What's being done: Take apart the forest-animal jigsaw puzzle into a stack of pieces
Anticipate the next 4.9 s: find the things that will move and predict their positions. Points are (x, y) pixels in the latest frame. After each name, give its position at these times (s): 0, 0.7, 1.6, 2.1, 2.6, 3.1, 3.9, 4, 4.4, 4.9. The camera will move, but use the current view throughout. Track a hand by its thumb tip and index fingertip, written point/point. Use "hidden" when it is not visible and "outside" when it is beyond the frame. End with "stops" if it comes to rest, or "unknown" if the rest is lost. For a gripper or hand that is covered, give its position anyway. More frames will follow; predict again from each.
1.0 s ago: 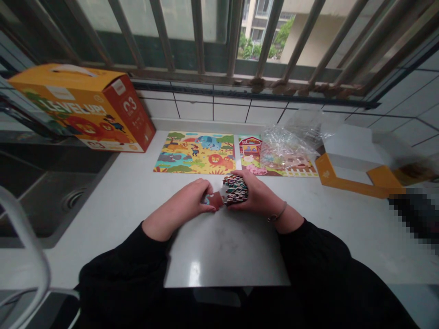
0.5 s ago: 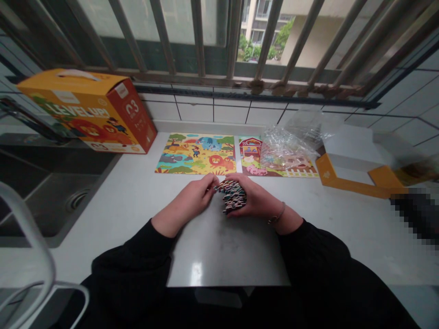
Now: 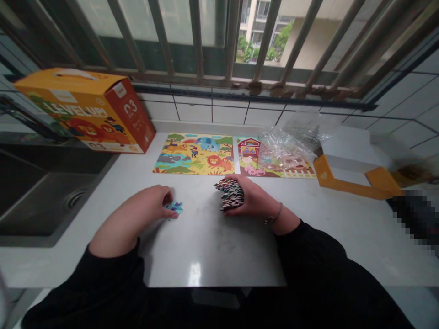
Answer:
stack of jigsaw pieces: (230, 195) (229, 197) (238, 197) (235, 195) (235, 195) (236, 193) (233, 194) (233, 194) (235, 193) (255, 175)
blue jigsaw piece: (174, 207) (206, 185) hidden hidden hidden hidden hidden hidden hidden hidden
left hand: (174, 216)/(167, 204) (214, 188)/(213, 186) (232, 178)/(234, 181) (239, 221)/(237, 177) (234, 212)/(238, 180) (241, 209)/(241, 179) (234, 212)/(235, 174) (235, 211)/(235, 175) (232, 219)/(236, 173) (237, 215)/(235, 172)
right hand: (225, 214)/(222, 180) (225, 218)/(221, 183) (233, 224)/(233, 176) (233, 215)/(234, 178) (231, 216)/(233, 178) (237, 196)/(233, 167) (230, 214)/(229, 179) (229, 214)/(228, 177) (235, 211)/(233, 179) (249, 189)/(261, 161)

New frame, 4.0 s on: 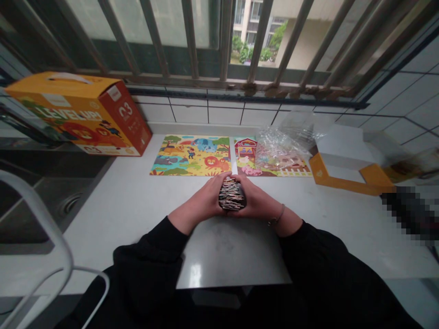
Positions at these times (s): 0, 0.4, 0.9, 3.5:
stack of jigsaw pieces: (232, 195) (234, 193) (253, 175) (247, 182)
left hand: (234, 212)/(233, 175) (231, 219)/(233, 173) (235, 215)/(233, 172) (243, 200)/(243, 173)
right hand: (228, 215)/(227, 178) (233, 211)/(231, 180) (247, 189)/(258, 161) (254, 203)/(240, 169)

